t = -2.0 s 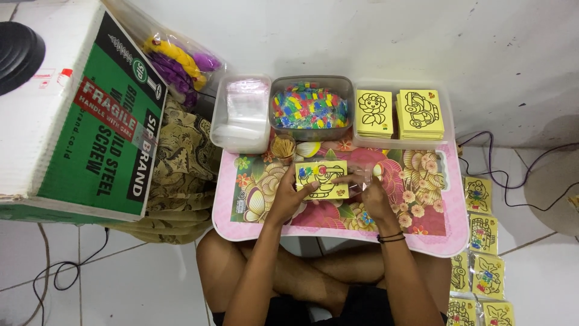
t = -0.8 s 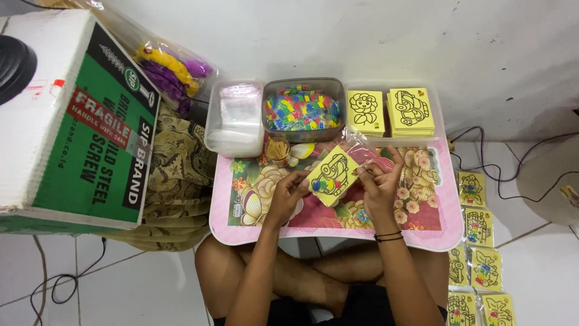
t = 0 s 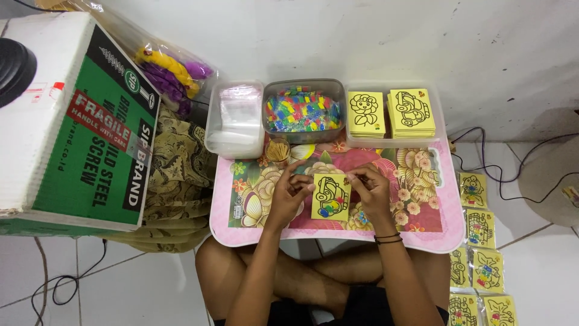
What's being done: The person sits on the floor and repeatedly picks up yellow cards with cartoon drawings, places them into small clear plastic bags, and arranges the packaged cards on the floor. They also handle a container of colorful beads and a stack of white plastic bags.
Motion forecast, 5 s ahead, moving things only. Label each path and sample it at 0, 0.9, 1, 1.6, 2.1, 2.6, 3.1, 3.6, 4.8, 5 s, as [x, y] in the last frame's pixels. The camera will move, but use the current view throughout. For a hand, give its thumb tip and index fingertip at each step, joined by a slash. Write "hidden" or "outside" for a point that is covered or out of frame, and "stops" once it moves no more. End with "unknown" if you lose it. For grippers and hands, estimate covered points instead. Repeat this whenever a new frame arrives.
bagged yellow car card: [331, 197] [337, 193] [336, 192] [431, 200] [538, 284] [489, 264] [482, 259] stops
left hand: [313, 187]/[304, 161] [315, 186]/[309, 170] [314, 185]/[307, 168] [306, 181]/[311, 174] [308, 184]/[313, 180] [307, 186]/[310, 183] [308, 184]/[311, 182] stops
right hand: [348, 176]/[347, 174] [354, 173]/[355, 164] [351, 178]/[357, 161] [447, 192]/[448, 186] [549, 280]/[551, 277] [499, 261]/[500, 255] [463, 262]/[468, 253] [490, 245]/[492, 238] [246, 128]/[244, 127] [249, 126]/[244, 127]

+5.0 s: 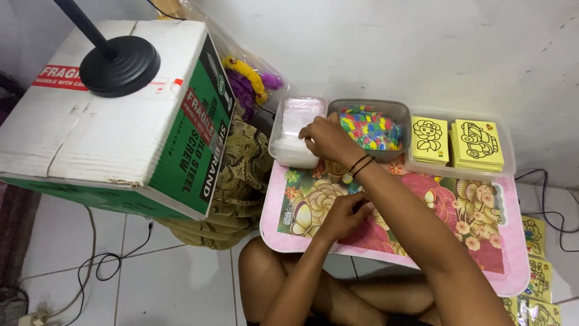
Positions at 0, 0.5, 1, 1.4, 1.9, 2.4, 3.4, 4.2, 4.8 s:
clear plastic bag: [299, 122] [339, 165] [367, 205] [374, 217] [377, 219] [375, 220] [372, 223] stops
yellow flower card: [429, 139] [429, 139] [429, 139] [429, 139] [429, 139] [429, 139] [428, 138] [433, 162] [422, 194]
left hand: [370, 207]/[373, 207] [352, 193]/[369, 194] [358, 198]/[364, 200] [373, 213]/[372, 211] [372, 210]/[374, 210] [371, 209]/[372, 209] [374, 214]/[373, 211] stops
right hand: [310, 142]/[305, 141] [370, 183]/[368, 186] [391, 223]/[388, 215] [395, 215]/[407, 188] [404, 208]/[415, 191] [395, 217]/[397, 207] [423, 163]/[420, 145] [464, 176]/[455, 171] [440, 211]/[447, 199]

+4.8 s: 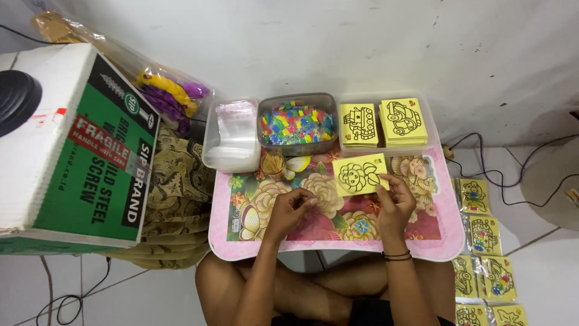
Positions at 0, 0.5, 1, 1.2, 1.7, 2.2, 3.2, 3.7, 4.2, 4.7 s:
clear plastic bag: [317, 213] [319, 214] [318, 217] [319, 217] [319, 216] [320, 216] [325, 205] [323, 210] [321, 213] [320, 215]
yellow flower card: [361, 175] [361, 171] [352, 183] [354, 184] [346, 192] [344, 188] [379, 171] [378, 179] [371, 177] [355, 190]
right hand: [377, 187]/[382, 175] [376, 183]/[388, 172] [372, 187]/[381, 173] [375, 187]/[382, 173] [365, 191]/[368, 178] [364, 189]/[369, 176] [382, 182]/[391, 177] [370, 186]/[405, 167] [378, 181]/[402, 170] [374, 182]/[377, 168]

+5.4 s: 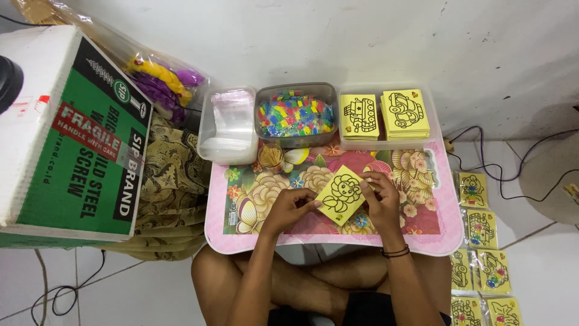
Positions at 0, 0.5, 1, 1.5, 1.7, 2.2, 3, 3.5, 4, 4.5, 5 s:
clear plastic bag: [321, 210] [321, 208] [319, 208] [335, 183] [335, 183] [331, 186] [331, 185] [323, 181] stops
yellow flower card: [342, 195] [330, 198] [319, 208] [331, 186] [331, 184] [325, 188] [323, 187] [317, 185] stops
small multicolored bead packet: hidden hidden hidden hidden hidden hidden hidden hidden [303, 102] [325, 108] [370, 171]
left hand: [319, 205]/[319, 205] [315, 198]/[316, 197] [315, 200]/[316, 198] [307, 195]/[312, 182] [315, 198]/[316, 186] [313, 197]/[313, 189] [309, 190]/[307, 182] [303, 186]/[303, 178] stops
right hand: [362, 181]/[360, 176] [357, 191]/[346, 180] [337, 211]/[336, 193] [355, 190]/[358, 174] [357, 188]/[362, 175] [354, 192]/[354, 181] [381, 188]/[376, 188] [377, 164]/[376, 159] [316, 116]/[303, 106] [334, 116]/[323, 93] [376, 171]/[377, 157]

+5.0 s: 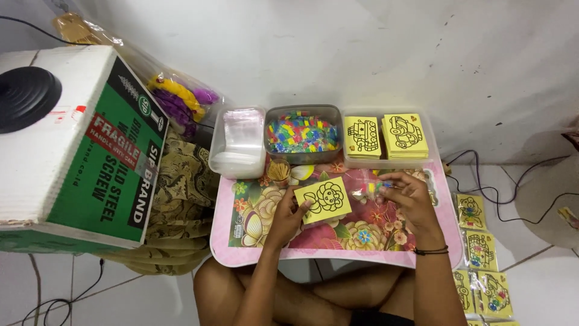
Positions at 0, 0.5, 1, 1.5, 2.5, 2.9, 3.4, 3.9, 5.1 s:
clear plastic bag: [331, 197] [331, 201] [332, 207] [333, 209] [331, 210] [330, 201] [326, 203] [325, 201] [326, 197]
small multicolored bead packet: [374, 188] [346, 192] [334, 197] [327, 199] [323, 200] [315, 194] [314, 193] stops
thin wooden stick: hidden hidden hidden hidden hidden hidden hidden [286, 171] [364, 157]
left hand: [309, 201]/[309, 193] [309, 203]/[309, 194] [310, 204]/[312, 196] [311, 205]/[315, 200] [310, 202]/[315, 205] [307, 199]/[313, 198] [308, 196]/[311, 192] [308, 199]/[313, 193] [303, 196]/[308, 191]
right hand: [379, 189]/[380, 176] [352, 194]/[356, 181] [336, 205]/[335, 189] [335, 204]/[341, 201] [333, 205]/[334, 196] [354, 185]/[350, 175] [298, 180]/[289, 170] [296, 176]/[291, 174] [373, 162]/[373, 158]

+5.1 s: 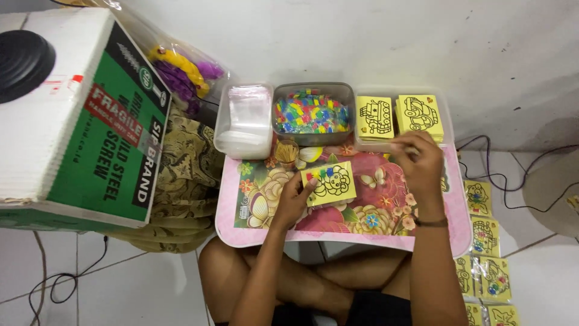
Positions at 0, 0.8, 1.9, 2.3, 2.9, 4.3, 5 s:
clear plastic bag: [336, 182] [336, 183] [337, 178] [344, 173] [340, 198] [341, 199] [344, 190]
yellow flower card: [328, 184] [329, 184] [329, 180] [340, 174] [340, 201] [341, 200] [344, 190]
small multicolored bead packet: [320, 175] [321, 175] [322, 173] [334, 175] [336, 206] [337, 204] [339, 196]
thin wooden stick: [380, 140] [341, 177] hidden hidden hidden hidden hidden
left hand: [313, 180]/[317, 175] [312, 180]/[317, 173] [322, 188]/[316, 173] [327, 190]/[328, 179] [326, 193]/[321, 165] [330, 195]/[330, 167] [322, 186]/[321, 167]
right hand: [389, 147]/[389, 142] [349, 188]/[357, 190] [397, 175]/[349, 169] [368, 175]/[397, 153] [359, 185]/[358, 171] [357, 184]/[359, 168] [364, 176]/[362, 182]

